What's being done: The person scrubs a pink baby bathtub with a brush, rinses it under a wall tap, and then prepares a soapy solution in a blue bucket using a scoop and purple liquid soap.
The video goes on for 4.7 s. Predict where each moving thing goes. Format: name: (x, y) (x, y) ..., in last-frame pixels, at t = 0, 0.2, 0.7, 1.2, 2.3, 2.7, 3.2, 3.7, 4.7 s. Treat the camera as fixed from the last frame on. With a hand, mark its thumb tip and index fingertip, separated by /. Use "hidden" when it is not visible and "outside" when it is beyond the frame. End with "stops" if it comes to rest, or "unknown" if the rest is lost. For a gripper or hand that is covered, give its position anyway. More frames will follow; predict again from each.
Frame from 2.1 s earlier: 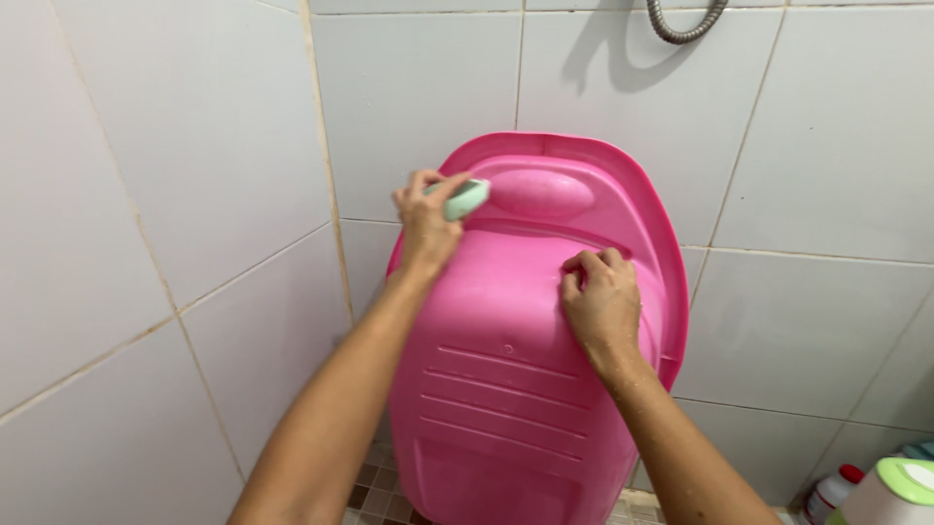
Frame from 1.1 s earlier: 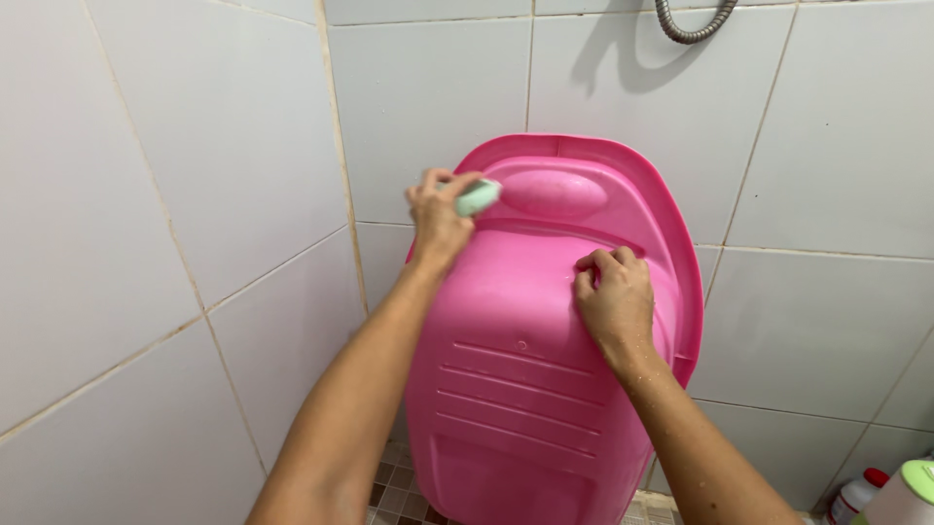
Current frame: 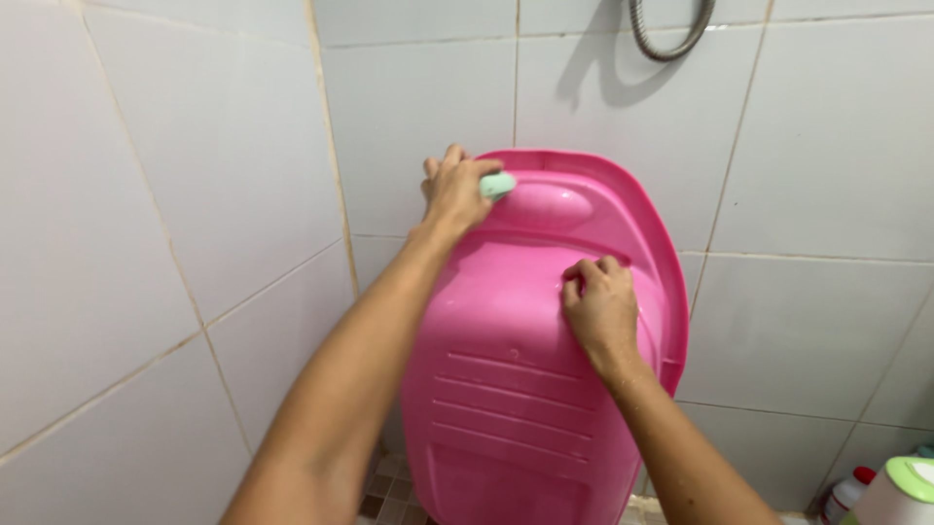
mint green scrub brush: (495, 185) (557, 186) (587, 201) (600, 235) (577, 191) (525, 174) (622, 179) (562, 158) hidden
left hand: (503, 198)/(511, 168) (555, 206)/(564, 176) (582, 209)/(597, 195) (597, 229)/(603, 231) (568, 198)/(595, 198) (515, 188)/(535, 160) (614, 180)/(622, 163) (550, 165)/(564, 148) (647, 203)/(648, 205)

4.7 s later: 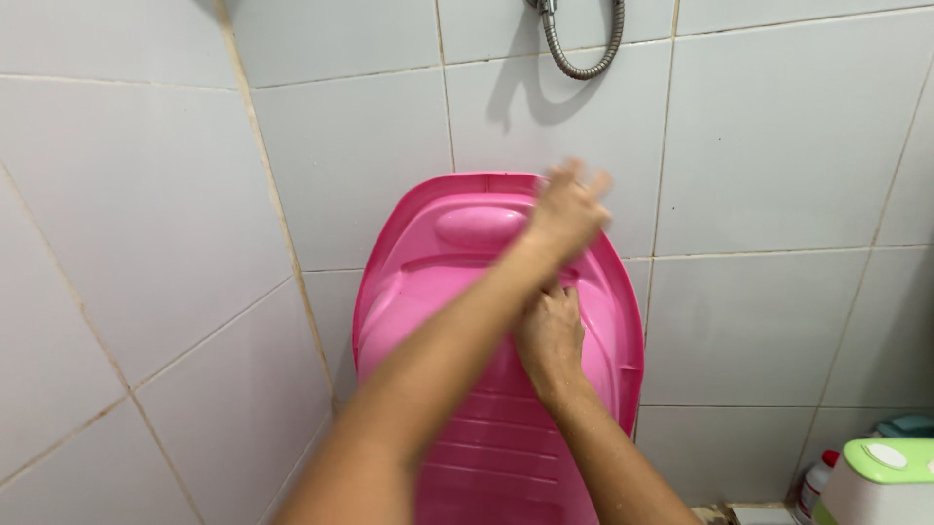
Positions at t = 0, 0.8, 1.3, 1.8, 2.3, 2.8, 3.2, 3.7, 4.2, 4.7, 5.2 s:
pink baby bathtub: (499, 362) (497, 361) (493, 362) (490, 363) (487, 362) (488, 364) (493, 360) (490, 363) (479, 372) (519, 364) (594, 447)
mint green scrub brush: hidden (473, 186) (448, 194) (385, 272) (370, 333) (375, 312) (376, 384) (422, 285) (384, 316) (380, 347) (464, 441)
left hand: (582, 221)/(583, 224) (471, 199)/(477, 180) (429, 208)/(450, 187) (371, 290)/(384, 263) (360, 358)/(364, 331) (370, 328)/(367, 306) (377, 402)/(363, 380) (422, 289)/(428, 272) (385, 320)/(388, 299) (371, 327)/(385, 319) (460, 412)/(474, 389)
right hand: (522, 297)/(521, 298) (522, 299)/(523, 274) (524, 304)/(525, 282) (517, 312)/(526, 284) (509, 316)/(528, 289) (509, 317)/(530, 293) (510, 314)/(530, 293) (504, 315)/(526, 289) (509, 323)/(528, 297) (570, 330)/(586, 303) (695, 291)/(705, 314)

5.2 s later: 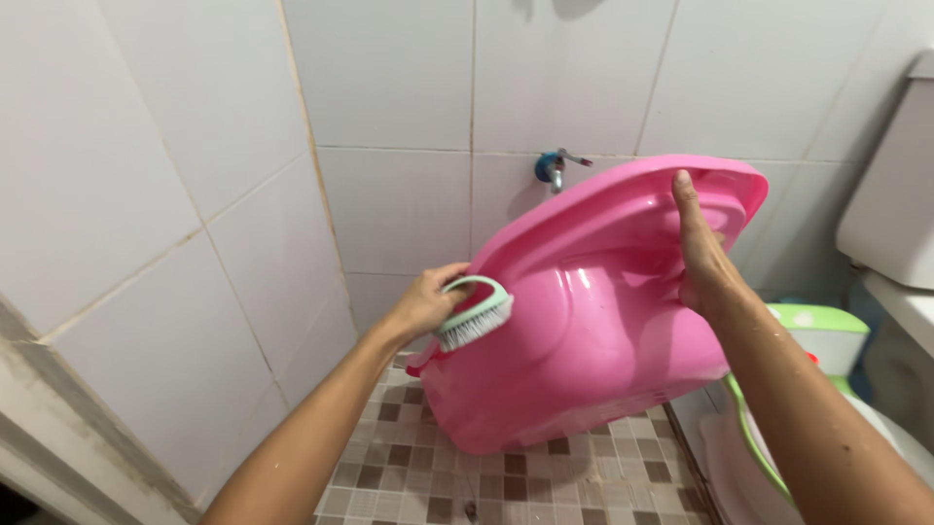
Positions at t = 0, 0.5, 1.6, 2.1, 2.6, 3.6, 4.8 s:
pink baby bathtub: (584, 312) (522, 326) (498, 350) (493, 357) (492, 362) (508, 360) (508, 356)
mint green scrub brush: (473, 314) (454, 232) (462, 260) (474, 312) (470, 308) (470, 298) (461, 259)
left hand: (471, 288)/(481, 272) (450, 217)/(456, 213) (453, 242)/(464, 239) (462, 292)/(467, 291) (456, 289)/(463, 288) (453, 281)/(464, 277) (472, 267)/(460, 246)
right hand: (683, 178)/(678, 208) (661, 206)/(719, 180) (586, 346)/(626, 306) (587, 336)/(626, 323) (492, 288)/(497, 274) (594, 298)/(607, 303) (545, 296)/(549, 283)

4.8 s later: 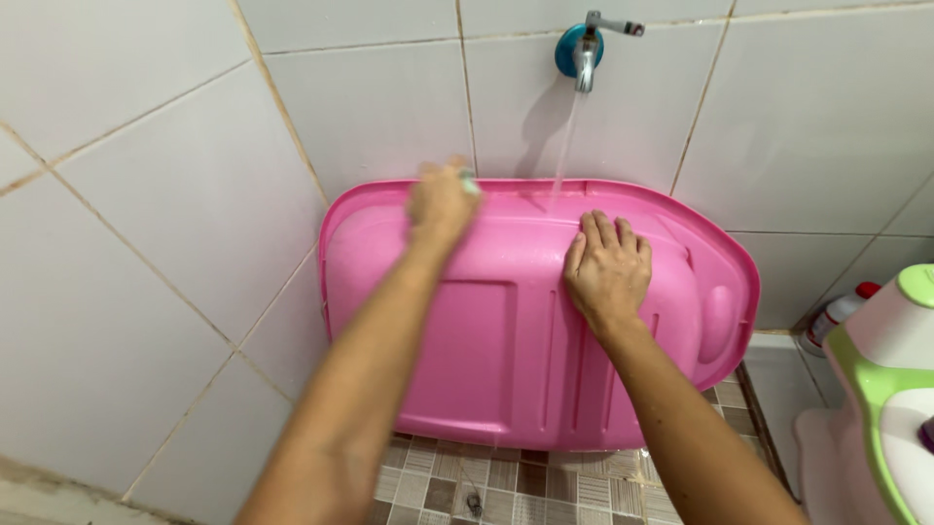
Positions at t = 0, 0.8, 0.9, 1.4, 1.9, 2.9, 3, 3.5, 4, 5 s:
pink baby bathtub: (528, 314) (536, 317) (532, 315) (527, 312) (525, 313) (510, 308) (513, 311) (527, 317) (527, 319) (517, 314)
mint green scrub brush: (466, 184) (553, 233) (489, 216) (471, 262) (514, 386) (556, 346) (556, 265) (537, 199) (520, 188) (462, 198)
left hand: (481, 195)/(465, 165) (555, 250)/(526, 211) (503, 237)/(471, 210) (477, 276)/(465, 233) (520, 410)/(529, 366) (552, 362)/(575, 349) (552, 285)/(567, 250) (549, 222)/(542, 180) (540, 204)/(526, 174) (468, 214)/(447, 172)
right hand: (582, 236)/(590, 215) (586, 246)/(592, 227) (576, 265)/(583, 232) (568, 288)/(582, 248) (573, 327)/(593, 272) (603, 332)/(599, 289) (601, 333)/(604, 290) (584, 319)/(637, 260) (585, 318)/(630, 245) (530, 297)/(581, 224)

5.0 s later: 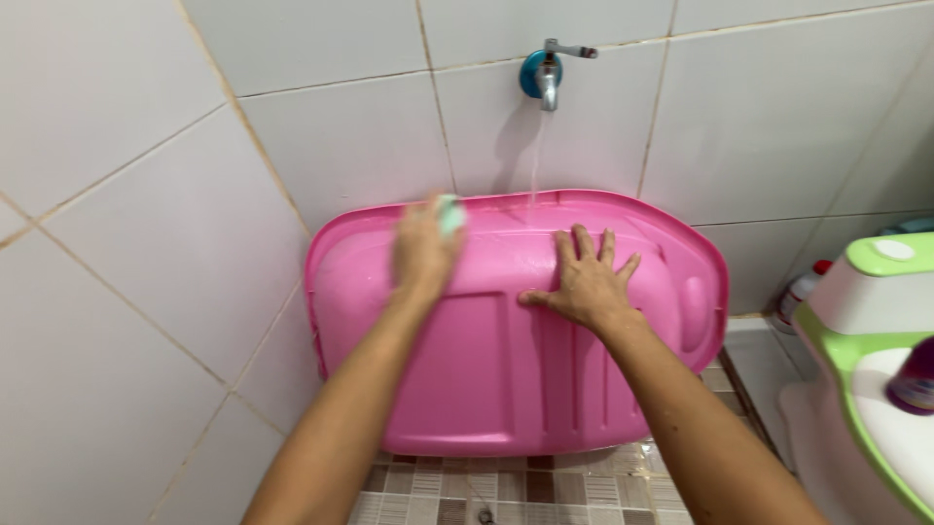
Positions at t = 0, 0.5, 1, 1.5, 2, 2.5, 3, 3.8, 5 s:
pink baby bathtub: (511, 321) (533, 326) (535, 334) (521, 375) (530, 381) (490, 307) (452, 240) (594, 270) (550, 317)
mint green scrub brush: (450, 216) (362, 255) (336, 311) (373, 311) (340, 330) (228, 308) (159, 223) (512, 176) (430, 262)
left hand: (456, 230)/(434, 192) (375, 256)/(339, 230) (350, 313)/(327, 291) (382, 319)/(379, 286) (344, 334)/(332, 305) (220, 291)/(237, 286) (112, 204)/(177, 173) (522, 161)/(506, 135) (441, 272)/(427, 241)
right hand: (522, 304)/(563, 231) (513, 340)/(513, 259) (521, 370)/(527, 269) (547, 400)/(537, 355) (522, 290)/(535, 289) (640, 227)/(643, 225) (662, 276)/(639, 299) (683, 136)/(778, 38) (773, 177)/(811, 173)

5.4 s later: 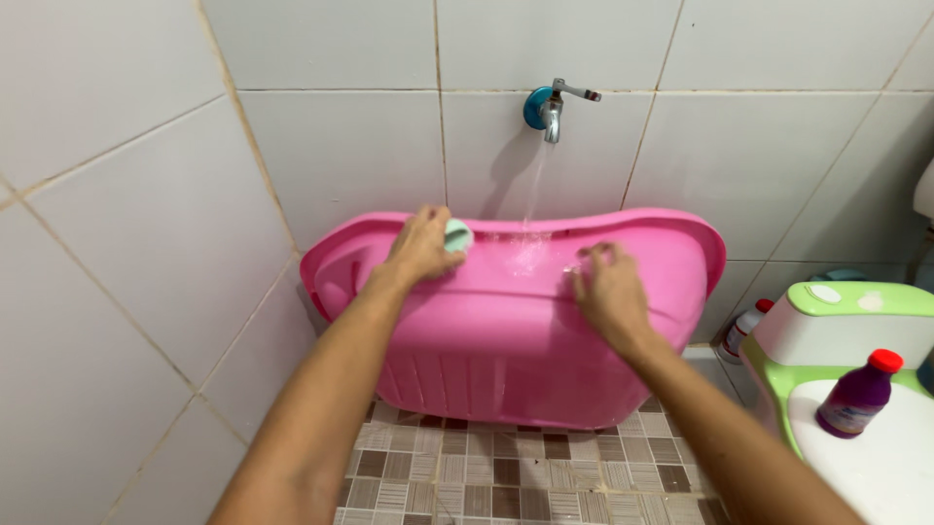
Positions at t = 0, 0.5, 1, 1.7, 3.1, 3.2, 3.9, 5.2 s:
pink baby bathtub: (511, 318) (513, 303) (520, 300) (520, 309) (520, 306) (519, 305) (530, 304) (505, 307)
mint green scrub brush: (455, 236) (568, 223) (553, 222) (445, 238) (464, 248) (463, 250) (403, 274) (580, 248)
left hand: (460, 259)/(448, 222) (566, 228)/(568, 221) (549, 233)/(565, 214) (432, 256)/(462, 230) (451, 264)/(451, 228) (461, 265)/(458, 226) (409, 288)/(379, 261) (502, 298)/(485, 252)
right hand: (574, 271)/(584, 257) (550, 280)/(564, 251) (549, 281)/(559, 250) (520, 280)/(538, 246) (514, 290)/(521, 255) (513, 289)/(520, 256) (514, 291)/(523, 256) (584, 269)/(604, 229)

